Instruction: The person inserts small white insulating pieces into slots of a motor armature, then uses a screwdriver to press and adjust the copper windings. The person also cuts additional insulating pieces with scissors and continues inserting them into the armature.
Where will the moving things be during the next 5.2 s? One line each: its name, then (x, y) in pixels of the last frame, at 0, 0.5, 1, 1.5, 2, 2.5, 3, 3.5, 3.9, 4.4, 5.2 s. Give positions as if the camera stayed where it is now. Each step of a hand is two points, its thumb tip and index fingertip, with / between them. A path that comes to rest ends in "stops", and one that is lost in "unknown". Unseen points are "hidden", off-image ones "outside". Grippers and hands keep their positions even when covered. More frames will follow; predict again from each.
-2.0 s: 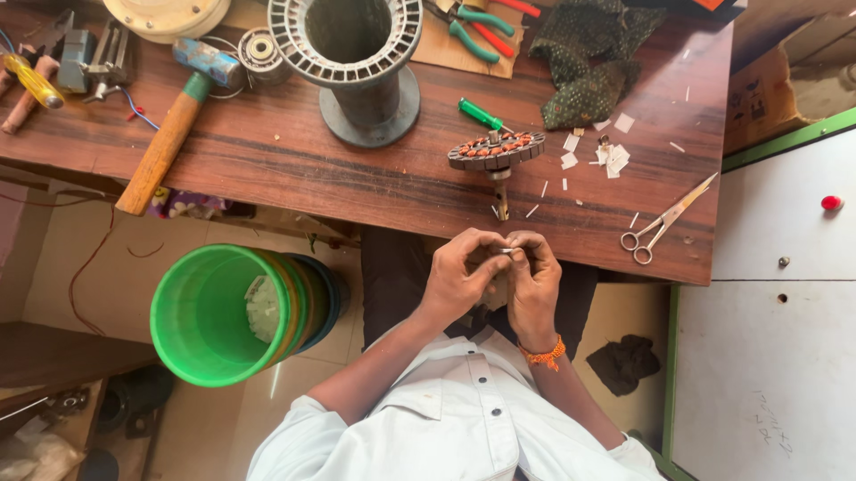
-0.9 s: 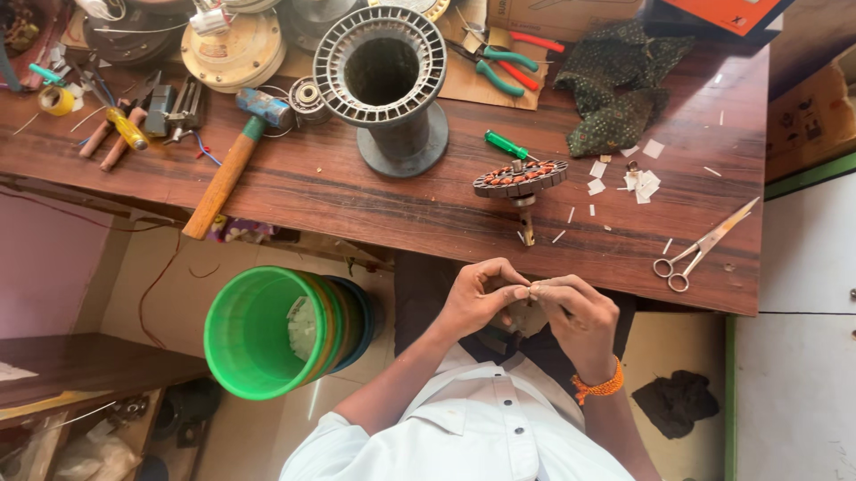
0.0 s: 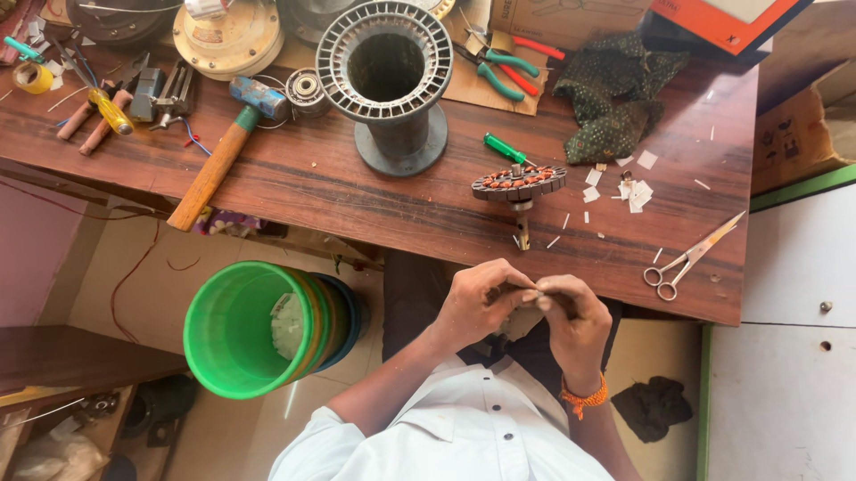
small white insulating piece: (539, 293) (543, 310) (557, 299) (569, 292) (570, 295) (546, 333) (550, 353) (605, 338) (639, 309) (641, 308) (641, 298)
left hand: (533, 299)/(528, 289) (471, 459)/(490, 461) (504, 469)/(536, 480) (444, 419)/(481, 432) (453, 436)/(496, 436) (540, 346)/(550, 318) (531, 347)/(531, 326) (517, 220)/(512, 174) outside (452, 416)/(483, 414) (520, 202)/(528, 172)
right hand: (539, 292)/(543, 286) (550, 312)/(554, 295) (566, 305)/(568, 297) (575, 297)/(577, 290) (576, 301)/(578, 294) (559, 331)/(558, 329) (565, 346)/(561, 346) (617, 342)/(611, 337) (643, 312)/(639, 313) (645, 311)/(640, 311) (642, 303)/(637, 298)

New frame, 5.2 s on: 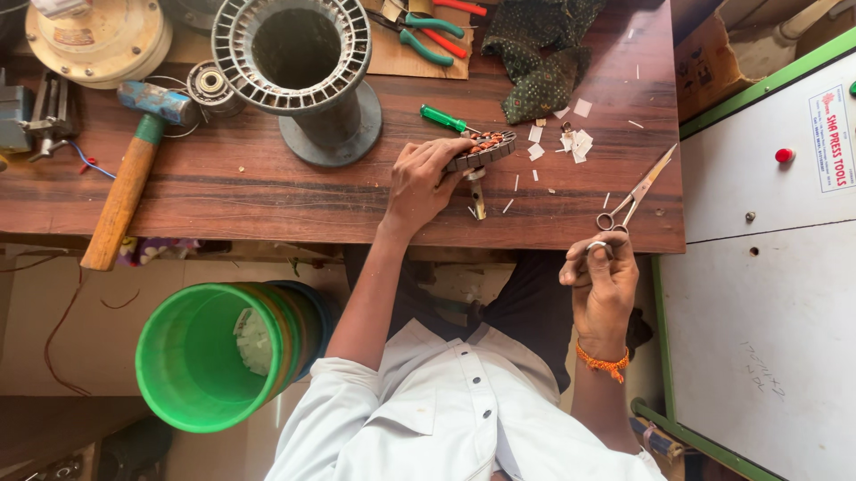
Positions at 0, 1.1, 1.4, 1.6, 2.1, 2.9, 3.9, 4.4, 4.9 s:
motor armature with copper windings: (472, 154) (477, 173) (484, 166) (482, 158) (475, 151) (480, 157) (482, 161) (481, 176) (491, 176)
small white insulating piece: (598, 244) (494, 203) (493, 192) (488, 183) (491, 190) (494, 170) (504, 164) (496, 180) (506, 178)
left hand: (469, 171)/(471, 140) (479, 187)/(479, 153) (485, 177)/(490, 139) (482, 168)/(488, 133) (483, 163)/(481, 140) (484, 168)/(490, 144) (501, 169)/(501, 140) (481, 190)/(492, 159) (493, 189)/(501, 165)
right hand: (600, 249)/(594, 245) (495, 201)/(500, 202) (498, 189)/(503, 187) (492, 179)/(498, 178) (497, 183)/(504, 180) (501, 167)/(501, 161) (507, 162)/(514, 158) (507, 175)/(507, 172) (518, 181)/(512, 177)

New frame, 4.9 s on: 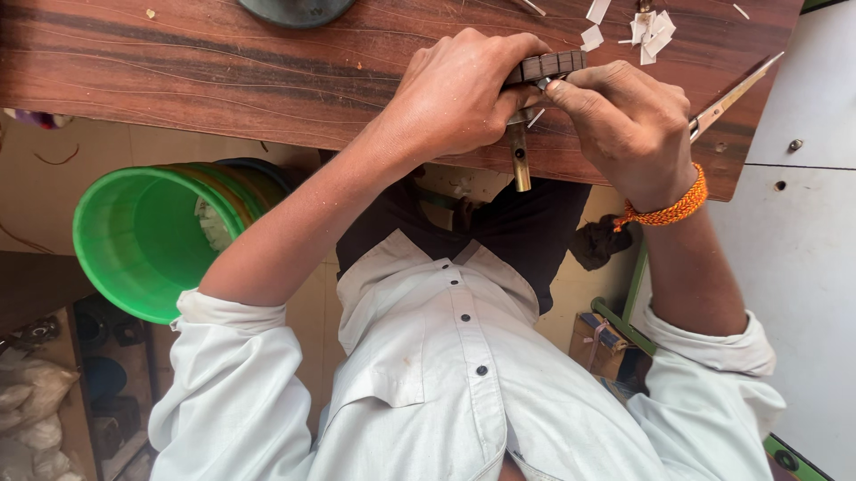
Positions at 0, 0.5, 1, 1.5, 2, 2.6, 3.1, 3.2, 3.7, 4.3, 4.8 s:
motor armature with copper windings: (524, 75) (534, 72) (543, 62) (530, 48) (516, 64) (503, 68) (503, 72) (506, 72) (517, 75) (512, 76) (489, 72)
left hand: (520, 91)/(539, 54) (536, 89)/(538, 69) (537, 74)/(531, 61) (523, 77)/(539, 41) (502, 85)/(527, 30) (512, 93)/(495, 42) (512, 101)/(498, 53) (518, 109)/(504, 52) (527, 110)/(506, 69) (518, 113)/(502, 75) (496, 111)/(483, 75)
right hand: (561, 88)/(556, 84) (581, 95)/(566, 86) (571, 84)/(558, 75) (545, 77)/(558, 59) (517, 85)/(544, 29) (502, 85)/(529, 41) (505, 87)/(532, 48) (508, 87)/(539, 42) (528, 94)/(543, 76) (521, 100)/(540, 78) (507, 103)/(530, 42)

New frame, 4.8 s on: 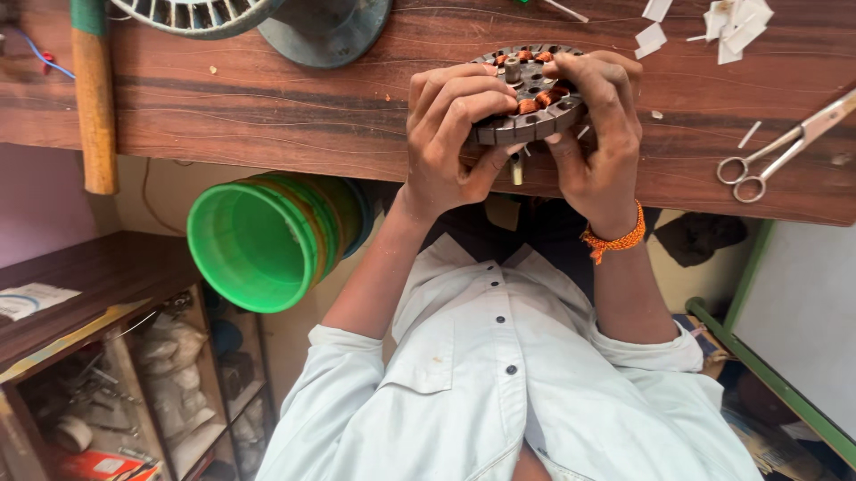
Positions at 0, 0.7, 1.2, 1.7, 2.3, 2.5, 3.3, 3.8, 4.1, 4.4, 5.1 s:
motor armature with copper windings: (518, 96) (521, 98) (526, 98) (526, 104) (538, 93) (535, 95) (539, 104) (545, 101) stops
green-handled screwdriver: (551, 4) (551, 4) (551, 4) (551, 4) outside outside (789, 198) (662, 156) (639, 156) (632, 170) (596, 152)
left hand: (526, 137)/(507, 103) (515, 137)/(524, 96) (521, 135)/(531, 101) (520, 142)/(527, 106) (535, 136)/(547, 91) (542, 149)/(539, 97) (568, 143)/(542, 117) (565, 146)/(550, 107) (566, 146)/(551, 107) (563, 146)/(555, 106) (576, 142)/(563, 102)
right hand: (539, 127)/(567, 57) (546, 130)/(569, 73) (582, 146)/(578, 67) (579, 146)/(578, 83) outside outside (786, 203)/outside (678, 172)/outside (664, 167)/(749, 145) (643, 190)/(719, 189) (614, 157)/(638, 162)

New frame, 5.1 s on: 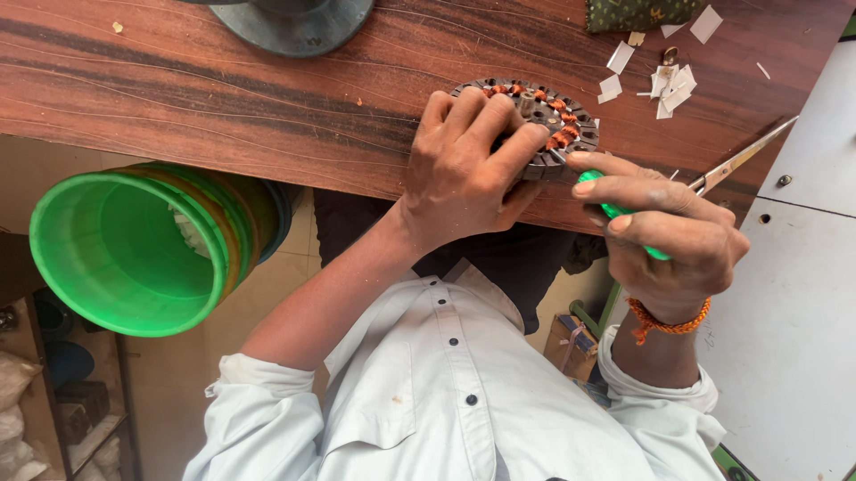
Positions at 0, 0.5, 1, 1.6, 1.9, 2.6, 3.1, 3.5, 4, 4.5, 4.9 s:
green-handled screwdriver: (601, 192) (608, 179) (606, 179) (645, 165) (627, 150) (615, 141) (620, 133) (638, 149) (686, 167) (703, 188) (727, 216)
left hand: (542, 171)/(541, 134) (520, 177)/(536, 130) (504, 171)/(526, 126) (492, 174)/(522, 131) (487, 176)/(520, 132) (485, 172)/(521, 128) (497, 170)/(524, 130) (497, 169)/(527, 126) (507, 165)/(536, 144) (531, 160)/(551, 102) (539, 154)/(531, 118)
right hand: (598, 194)/(629, 204) (590, 181)/(635, 163) (594, 183)/(655, 163) (647, 177)/(725, 140) (647, 161)/(709, 130) (643, 144)/(678, 128) (652, 137)/(720, 87) (655, 163)/(779, 140) (720, 171)/(809, 149) (720, 206)/(778, 164) (732, 229)/(808, 202)

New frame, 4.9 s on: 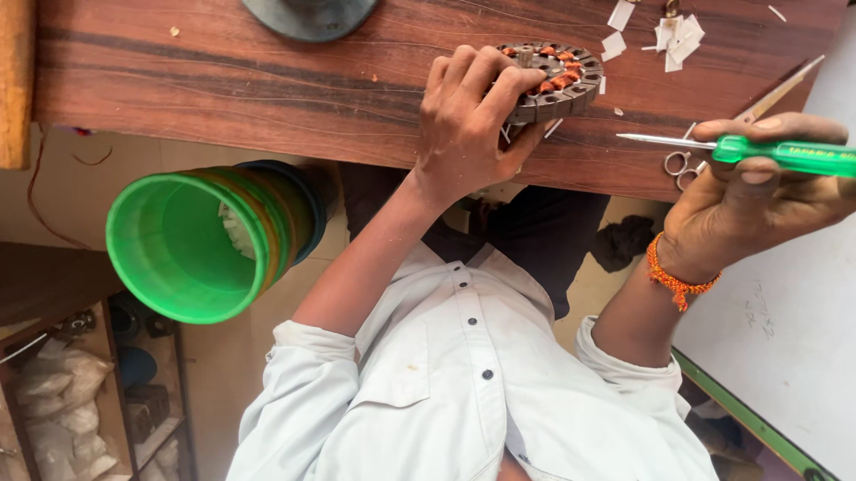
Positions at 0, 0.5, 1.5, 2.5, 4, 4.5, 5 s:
motor armature with copper windings: (538, 83) (543, 86) (557, 87) (560, 80) (565, 77) (564, 75) (558, 74)
green-handled screwdriver: (744, 151) (738, 130) (645, 127) (689, 156) (626, 158) (610, 168) (747, 192)
left hand: (547, 115)/(534, 76) (558, 120)/(553, 88) (547, 130)/(585, 79) (544, 121)/(578, 69) (558, 109)/(584, 70) (550, 110)/(583, 74) (551, 111)/(576, 65)
right hand: (751, 166)/(834, 131) (742, 140)/(842, 105) (611, 124)/(660, 101) (685, 169)/(714, 138) (599, 150)/(630, 137) (589, 159)/(603, 149) (760, 204)/(738, 169)

